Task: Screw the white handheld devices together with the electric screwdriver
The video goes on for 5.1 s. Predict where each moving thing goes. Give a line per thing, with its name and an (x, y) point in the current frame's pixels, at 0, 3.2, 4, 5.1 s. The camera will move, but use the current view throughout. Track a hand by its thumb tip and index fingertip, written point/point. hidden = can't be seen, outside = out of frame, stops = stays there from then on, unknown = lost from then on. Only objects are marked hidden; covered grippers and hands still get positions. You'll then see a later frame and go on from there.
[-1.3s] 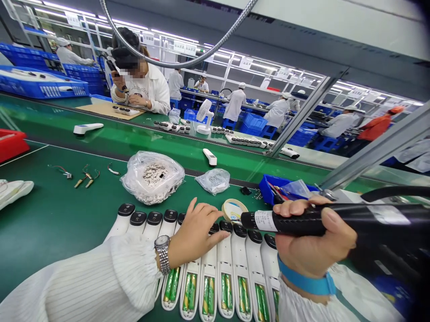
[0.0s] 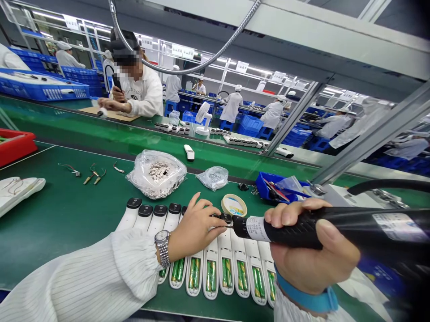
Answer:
black electric screwdriver: (336, 230) (245, 289) (200, 284) (287, 188)
left hand: (226, 227)/(228, 228) (182, 263)/(197, 242) (180, 262)/(187, 232) (179, 259)/(193, 234)
right hand: (320, 219)/(309, 205) outside/(249, 262) (168, 317)/(179, 280) (271, 179)/(274, 179)

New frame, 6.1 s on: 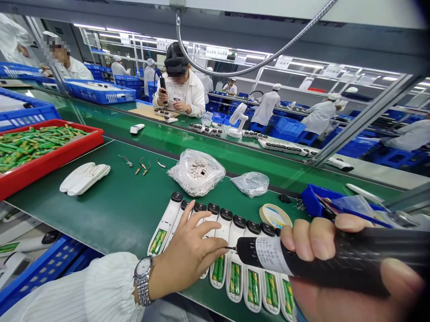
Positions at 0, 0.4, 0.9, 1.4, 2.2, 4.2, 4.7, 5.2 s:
black electric screwdriver: (339, 259) (308, 273) (269, 268) (255, 281) (389, 211) hidden (263, 240) (259, 247)
left hand: (225, 248)/(228, 246) (204, 309)/(217, 245) (196, 308)/(210, 249) (197, 307)/(211, 247) (197, 294)/(214, 253) (198, 244)/(200, 245) (192, 246)/(194, 247) (189, 249)/(194, 248)
right hand: (401, 260)/(342, 228) (303, 268)/(280, 244) (247, 259)/(240, 246) (209, 286)/(213, 262) (356, 195)/(361, 194) unknown

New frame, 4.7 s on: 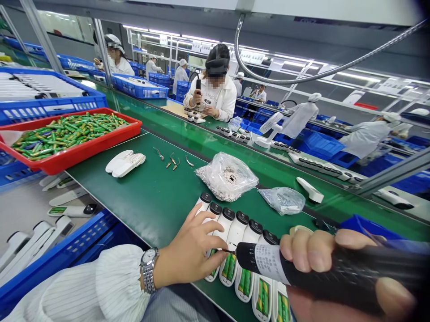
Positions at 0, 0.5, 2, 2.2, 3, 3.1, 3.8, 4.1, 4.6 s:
black electric screwdriver: (339, 270) (340, 278) (323, 314) (307, 305) (274, 286) (281, 283) (281, 284) (251, 275) (230, 264)
left hand: (227, 252)/(227, 253) (224, 253)/(227, 254) (207, 267)/(213, 269) (209, 268)/(214, 268) (209, 266)/(212, 266) (209, 267)/(214, 266) (206, 270)/(211, 266) (191, 304)/(206, 249) (191, 293)/(206, 249)
right hand: (392, 280)/(343, 242) (410, 297)/(352, 254) (295, 312)/(285, 272) (273, 298)/(267, 267) (238, 283)/(241, 263) (249, 281)/(250, 258) (318, 296)/(290, 257) (244, 270)/(243, 248) (214, 272)/(217, 250)

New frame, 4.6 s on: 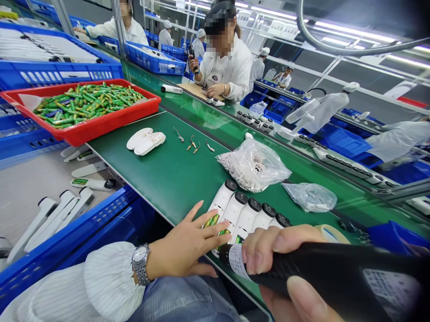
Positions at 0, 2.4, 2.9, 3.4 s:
black electric screwdriver: (322, 273) hidden hidden outside

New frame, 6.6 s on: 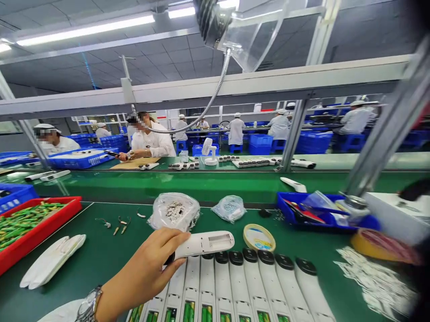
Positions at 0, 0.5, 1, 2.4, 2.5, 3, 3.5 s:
white handheld device with empty battery compartment: (200, 244) (283, 276) outside (362, 321) outside outside outside
left hand: (179, 257)/(191, 235) (257, 283)/(270, 263) (376, 313)/(389, 313) (360, 301)/(340, 281) (360, 301)/(340, 281) (358, 298)/(344, 275) (372, 318)/(363, 318)

